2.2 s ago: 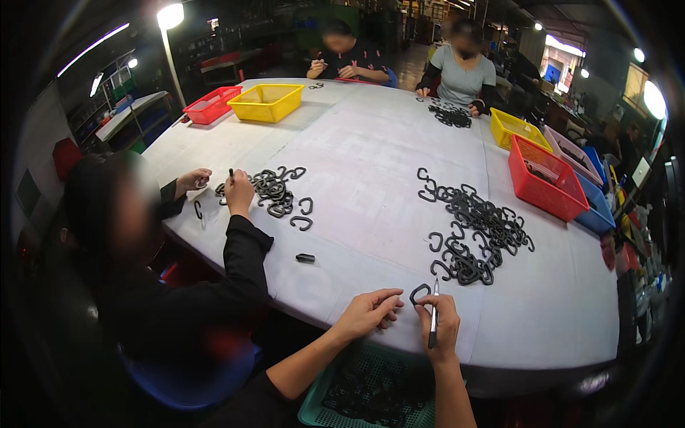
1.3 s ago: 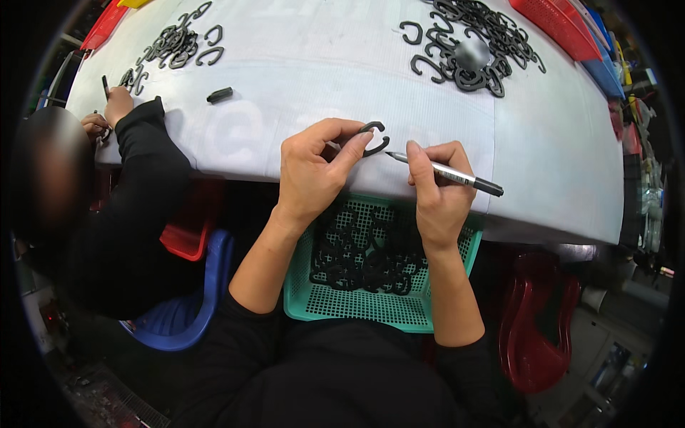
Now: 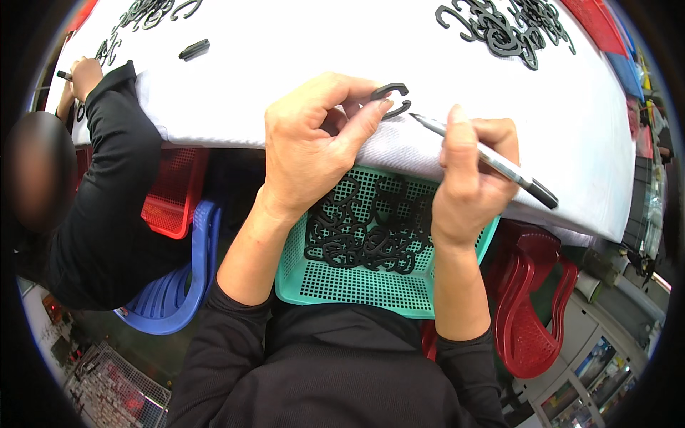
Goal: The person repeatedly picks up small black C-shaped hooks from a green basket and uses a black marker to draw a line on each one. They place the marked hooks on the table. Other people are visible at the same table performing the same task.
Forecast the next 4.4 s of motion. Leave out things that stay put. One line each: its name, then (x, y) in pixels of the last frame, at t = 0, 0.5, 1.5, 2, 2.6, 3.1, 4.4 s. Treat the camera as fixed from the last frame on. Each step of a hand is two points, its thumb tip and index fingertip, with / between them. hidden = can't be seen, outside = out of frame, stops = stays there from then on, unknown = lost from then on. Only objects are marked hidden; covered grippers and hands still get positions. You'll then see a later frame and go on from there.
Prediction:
black and silver marker pen: (485, 157) (484, 142) (472, 146) (505, 140) (484, 148) (461, 145) (483, 142)
black C-shaped hook: (391, 100) (378, 119) (370, 125) (408, 119) (390, 91) (391, 92) (373, 115)
left hand: (380, 105)/(380, 92) (359, 115)/(374, 90) (362, 119)/(374, 92) (369, 109)/(390, 67) (376, 100)/(374, 79) (378, 101)/(378, 80) (364, 108)/(381, 84)
right hand: (450, 114)/(462, 137) (440, 107)/(452, 128) (422, 108)/(431, 124) (445, 102)/(455, 97) (444, 112)/(449, 117) (412, 110)/(426, 127) (441, 108)/(449, 123)

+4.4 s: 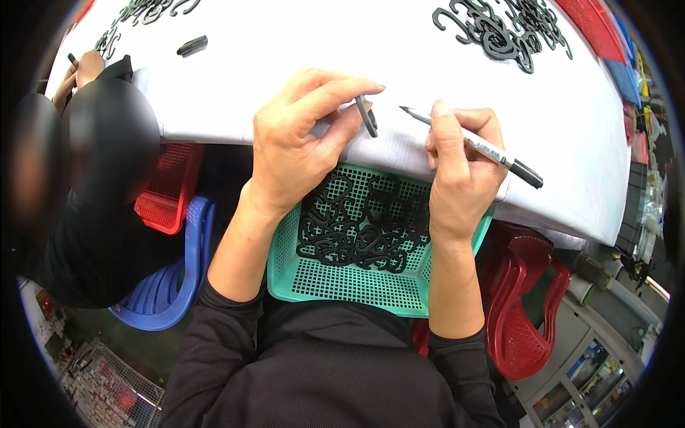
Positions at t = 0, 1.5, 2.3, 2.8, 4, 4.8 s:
black and silver marker pen: (474, 143) (461, 84) (442, 141) (467, 142) (474, 155) (447, 142)
black C-shaped hook: (366, 116) (343, 139) hidden hidden hidden hidden
black C-shaped hook: (447, 22) (445, 33) (381, 95) (360, 112) (359, 132) (358, 128)
left hand: (358, 109)/(374, 85) (366, 148)/(384, 134) (378, 81)/(393, 61) (366, 99)/(389, 78) (349, 115)/(370, 102) (342, 113)/(365, 98)
right hand: (433, 109)/(441, 124) (461, 56)/(455, 44) (400, 124)/(406, 104) (443, 110)/(435, 97) (427, 120)/(438, 142) (390, 114)/(409, 141)

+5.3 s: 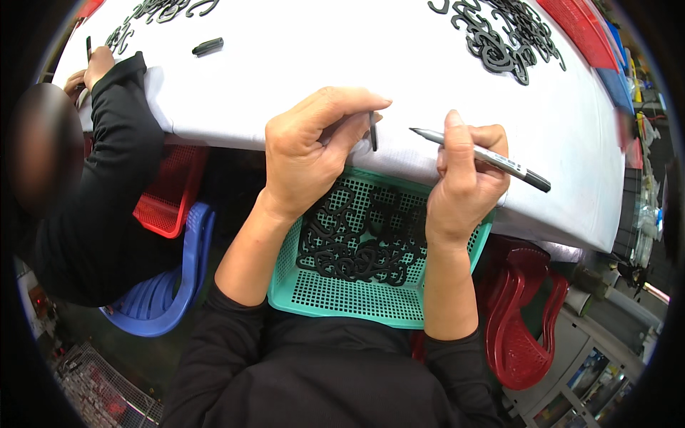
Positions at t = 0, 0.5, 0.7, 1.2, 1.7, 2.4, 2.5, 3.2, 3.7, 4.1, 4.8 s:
black and silver marker pen: (483, 155) (460, 155) (459, 160) (455, 159) (454, 160) (475, 145) (480, 138) (451, 141) (451, 140) (471, 154) (447, 136)
black C-shaped hook: (372, 129) (389, 120) (387, 119) (391, 116) (391, 117) (398, 129) (399, 110) (383, 101) (385, 104) (383, 105) (355, 123)
left hand: (357, 117)/(377, 101) (375, 118)/(384, 96) (375, 115)/(385, 96) (377, 114)/(392, 96) (376, 116)/(389, 95) (371, 123)/(399, 104) (369, 116)/(388, 98) (373, 109)/(370, 93) (371, 110)/(371, 92) (368, 109)/(369, 91) (351, 113)/(361, 97)
right hand: (444, 117)/(454, 145) (414, 122)/(428, 148) (409, 126)/(424, 150) (402, 122)/(416, 148) (408, 124)/(422, 147) (433, 101)/(429, 96) (457, 95)/(434, 93) (408, 112)/(419, 132) (403, 111)/(415, 132) (431, 115)/(441, 136) (396, 111)/(411, 130)

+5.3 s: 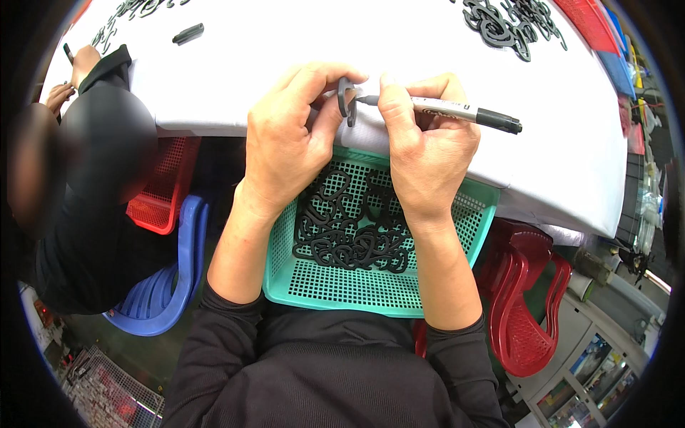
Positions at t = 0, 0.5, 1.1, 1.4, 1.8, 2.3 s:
black and silver marker pen: (442, 109) (535, 125) (513, 62) (512, 94) (469, 121) (466, 131)
black C-shaped hook: (347, 101) (391, 158) hidden hidden hidden hidden
black C-shaped hook: hidden hidden (501, 33) (453, 57) (381, 106) (358, 109)
left hand: (338, 97)/(353, 74) (356, 166)/(375, 143) (362, 136)/(375, 124) (367, 99)/(383, 55) (364, 89)/(387, 61) (347, 97)/(364, 79)
right hand: (384, 83)/(402, 105) (516, 65)/(508, 62) (499, 35)/(507, 29) (463, 57)/(471, 50) (421, 88)/(413, 67) (421, 97)/(432, 119)

